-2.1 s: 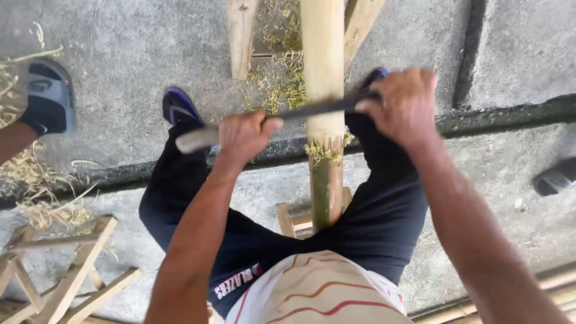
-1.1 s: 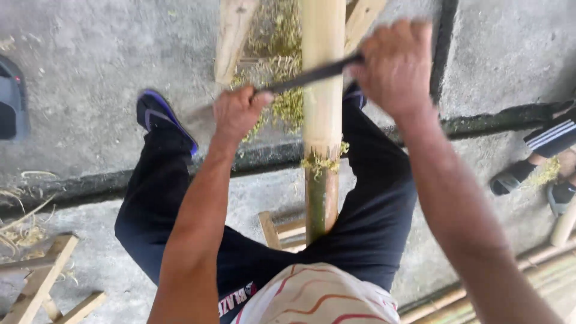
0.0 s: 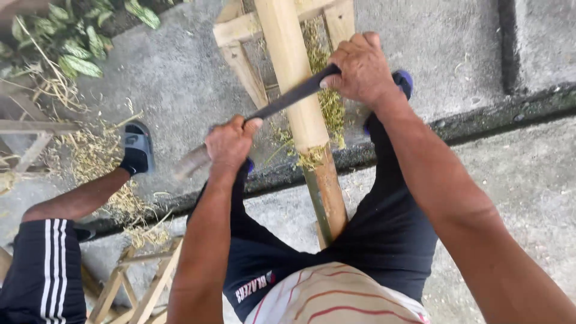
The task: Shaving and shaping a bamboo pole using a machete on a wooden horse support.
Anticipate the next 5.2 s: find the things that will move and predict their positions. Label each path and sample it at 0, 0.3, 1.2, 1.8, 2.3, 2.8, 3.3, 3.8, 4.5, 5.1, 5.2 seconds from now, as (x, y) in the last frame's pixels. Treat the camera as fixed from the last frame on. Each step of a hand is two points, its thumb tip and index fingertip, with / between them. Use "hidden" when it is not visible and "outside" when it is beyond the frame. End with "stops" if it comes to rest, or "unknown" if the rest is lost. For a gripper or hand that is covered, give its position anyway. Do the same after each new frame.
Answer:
machete with wooden handle: (270, 109) (275, 146) (199, 166) (197, 146) (204, 150) (146, 192) (187, 218) (198, 217) stops
left hand: (260, 127)/(245, 138) (267, 153)/(250, 154) (209, 173)/(218, 185) (201, 151)/(211, 162) (214, 154)/(218, 163) (152, 191)/(160, 195) (201, 221)/(201, 227) (209, 219)/(209, 226) stops
right hand: (325, 95)/(338, 79) (336, 129)/(348, 112) (283, 96)/(311, 66) outside (261, 76)/(295, 26) (289, 145)/(307, 129) (325, 117)/(324, 109) (305, 144)/(305, 134) (297, 150)/(297, 142) (327, 129)/(327, 125) (335, 135)/(332, 133)

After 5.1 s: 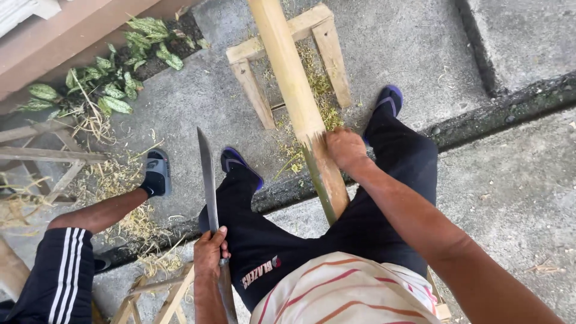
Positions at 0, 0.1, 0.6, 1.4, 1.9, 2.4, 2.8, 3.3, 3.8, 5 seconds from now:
machete with wooden handle: (213, 223) (214, 223) (217, 220) (219, 217) (218, 216) (219, 214) (219, 215) (221, 220) (222, 216) (224, 214)
left hand: (225, 227)/(224, 238) (226, 227)/(224, 238) (229, 226)/(227, 237) (230, 225)/(228, 238) (230, 223)/(229, 237) (230, 222)/(228, 235) (230, 222)/(229, 234) (230, 227)/(229, 239) (230, 227)/(231, 237) (232, 222)/(233, 231)
right hand: (333, 142)/(332, 140) (340, 147)/(338, 147) (307, 178)/(328, 147) (336, 157)/(347, 151) (314, 189)/(336, 158) (313, 190)/(335, 157) (313, 189)/(337, 158) (429, 185)/(437, 170) (422, 272)/(425, 258) (396, 164)/(429, 140)

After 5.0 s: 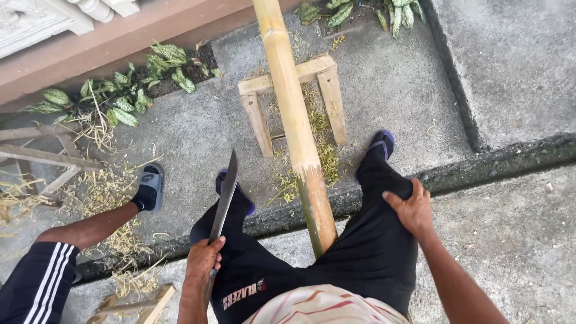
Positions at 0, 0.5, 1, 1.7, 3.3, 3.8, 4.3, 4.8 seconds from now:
machete with wooden handle: (217, 229) (217, 227) (219, 222) (219, 226) (216, 228) (216, 228) (220, 230) (229, 194)
left hand: (224, 238)/(223, 247) (225, 234)/(225, 244) (227, 229)/(227, 238) (226, 234)/(226, 243) (223, 234)/(223, 243) (222, 239)/(222, 248) (222, 243)/(224, 253) (231, 201)/(231, 216)
right hand: (385, 197)/(417, 178) (373, 233)/(366, 217) outside/(440, 299) (431, 302)/(389, 260) outside/(524, 303) (405, 261)/(391, 231) (402, 246)/(419, 232) (344, 180)/(346, 158)

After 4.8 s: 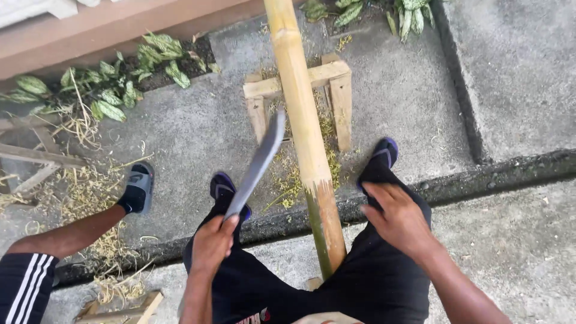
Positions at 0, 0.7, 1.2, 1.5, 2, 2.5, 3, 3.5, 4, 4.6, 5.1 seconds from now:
machete with wooden handle: (234, 209) (259, 114) (255, 77) (260, 111) (253, 78) (250, 124) (248, 64) (270, 165) (257, 240) (233, 265) (233, 253)
partly shaved bamboo pole: (308, 140) (308, 140) (308, 140) (308, 140) (308, 140) (308, 140) (308, 140) (308, 140) (308, 140) (314, 157) (317, 156)
left hand: (236, 218)/(235, 232) (257, 114)/(247, 128) (254, 75)/(242, 89) (259, 110)/(246, 123) (251, 78)/(241, 91) (250, 123)/(235, 136) (248, 66)/(235, 76) (270, 168)/(254, 179) (257, 247)/(246, 254) (239, 275)/(239, 287) (239, 262)/(240, 273)
right hand: (363, 209)/(367, 185) (315, 102)/(318, 91) (307, 66)/(317, 54) (312, 98)/(321, 87) (304, 64)/(311, 52) (306, 111)/(310, 96) (298, 50)/(304, 44) (326, 154)/(330, 138) (376, 181)/(383, 164) (313, 257)/(312, 246) (312, 200)/(313, 197)

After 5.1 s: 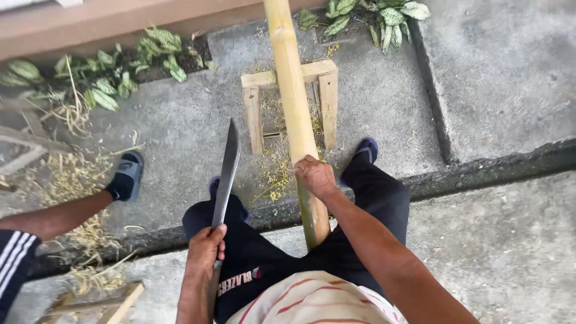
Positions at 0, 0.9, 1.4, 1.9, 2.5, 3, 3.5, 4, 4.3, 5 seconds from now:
machete with wooden handle: (219, 219) (220, 217) (226, 234) (230, 245) (221, 229) (225, 232) (224, 227) (226, 225) (226, 218) (228, 220)
partly shaved bamboo pole: (301, 133) (297, 125) (285, 110) (262, 93) (263, 110) (261, 118) stops
right hand: (295, 172)/(297, 170) (309, 198)/(322, 178) (290, 194)/(303, 181) (270, 171)/(294, 159) (280, 209)/(308, 184) (335, 199)/(335, 186) (397, 171)/(395, 170) (398, 170)/(397, 171) stops

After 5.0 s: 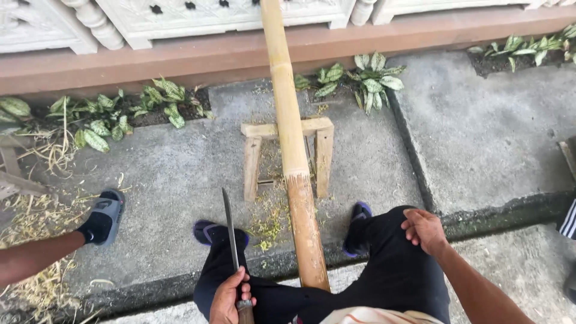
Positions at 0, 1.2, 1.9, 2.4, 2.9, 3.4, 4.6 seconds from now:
machete with wooden handle: (237, 268) (250, 249) (247, 240) (248, 239) (246, 251) (250, 253) (245, 247)
left hand: (241, 267)/(245, 278) (251, 250)/(257, 256) (254, 241)/(257, 247) (256, 241)/(255, 243) (253, 251)/(253, 253) (256, 246)/(256, 249) (252, 239)/(251, 242)
right hand: (407, 212)/(404, 215) (303, 298)/(313, 269) unknown

